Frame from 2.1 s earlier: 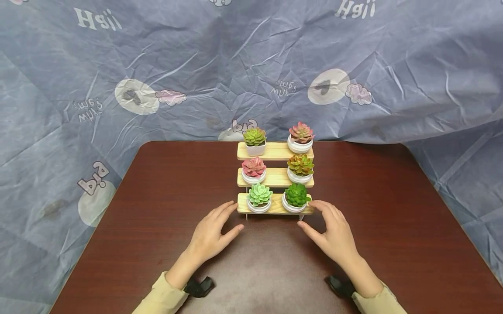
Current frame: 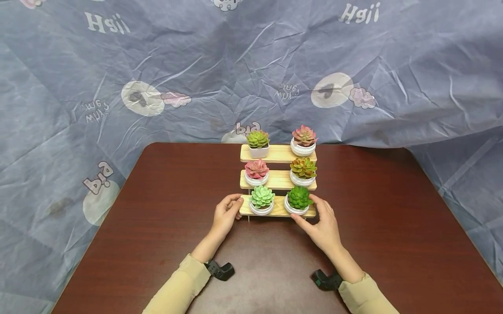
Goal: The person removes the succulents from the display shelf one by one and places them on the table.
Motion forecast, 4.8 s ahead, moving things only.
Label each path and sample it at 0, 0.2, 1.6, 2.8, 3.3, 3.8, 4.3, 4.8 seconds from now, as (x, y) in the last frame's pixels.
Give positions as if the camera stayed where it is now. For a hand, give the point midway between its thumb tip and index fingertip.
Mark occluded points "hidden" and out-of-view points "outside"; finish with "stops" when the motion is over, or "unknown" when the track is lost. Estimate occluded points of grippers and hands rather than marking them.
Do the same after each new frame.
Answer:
dark green succulent in white pot: (298, 201) (298, 201) (299, 204) (286, 216) (277, 224) (269, 231) (263, 235) (261, 237)
right hand: (306, 207) (307, 207) (306, 209) (292, 221) (283, 229) (276, 236) (269, 239) (268, 239)

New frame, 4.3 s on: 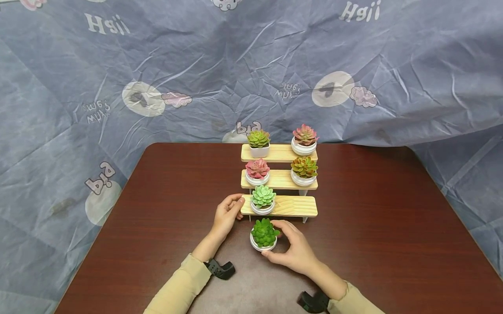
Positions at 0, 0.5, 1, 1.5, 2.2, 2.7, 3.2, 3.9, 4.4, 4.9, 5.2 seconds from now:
right hand: (270, 238) (269, 239) (267, 241) (265, 241) (264, 241) (264, 241) (268, 234) (290, 202) (281, 201) (273, 203) (271, 203)

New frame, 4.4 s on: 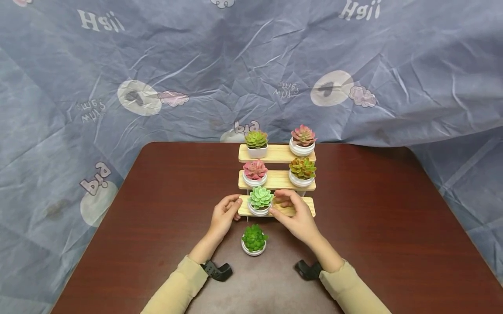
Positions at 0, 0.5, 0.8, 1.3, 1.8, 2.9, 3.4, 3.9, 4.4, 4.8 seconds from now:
pale mint succulent in white pot: (261, 201) (261, 201) (261, 201) (262, 201) (264, 201) (270, 205) (271, 211) (276, 219) (280, 224) (282, 227)
right hand: (279, 202) (271, 204) (269, 204) (269, 205) (270, 204) (276, 210) (278, 217) (283, 224) (287, 229) (289, 230)

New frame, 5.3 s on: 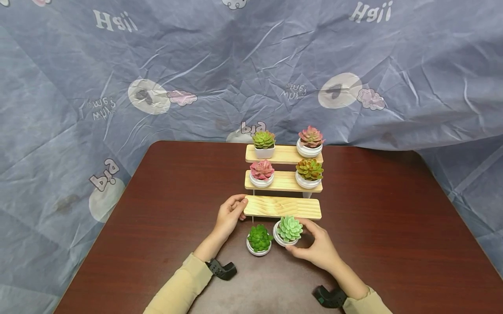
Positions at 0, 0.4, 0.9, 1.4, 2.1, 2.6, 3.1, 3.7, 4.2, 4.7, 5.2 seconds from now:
right hand: (295, 234) (295, 238) (294, 240) (293, 241) (296, 236) (303, 223) (319, 203) (324, 189) (325, 181) (319, 178) (318, 177)

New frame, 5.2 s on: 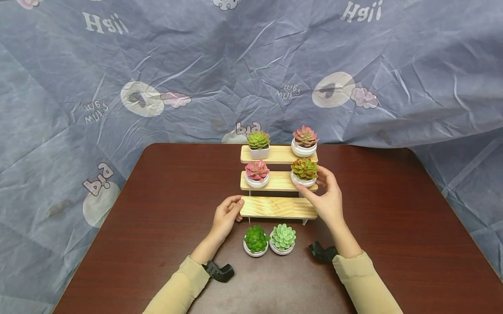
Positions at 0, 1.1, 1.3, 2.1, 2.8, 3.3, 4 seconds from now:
olive red-tipped succulent in white pot: (304, 173) (306, 176) (306, 178) (307, 185) (311, 201) (312, 212) (312, 224)
right hand: (313, 177) (314, 181) (314, 182) (315, 189) (318, 204) (321, 217) (320, 227)

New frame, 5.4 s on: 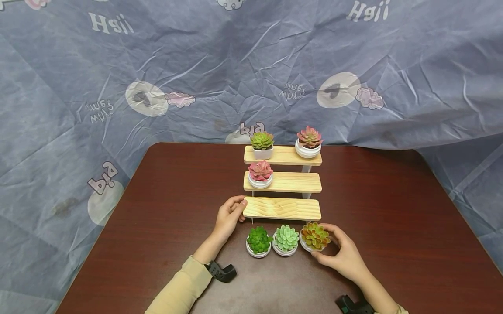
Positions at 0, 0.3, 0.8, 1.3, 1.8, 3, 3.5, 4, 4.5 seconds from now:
right hand: (322, 241) (320, 242) (321, 241) (320, 239) (321, 232) (291, 207) (281, 197) (276, 187) (272, 181)

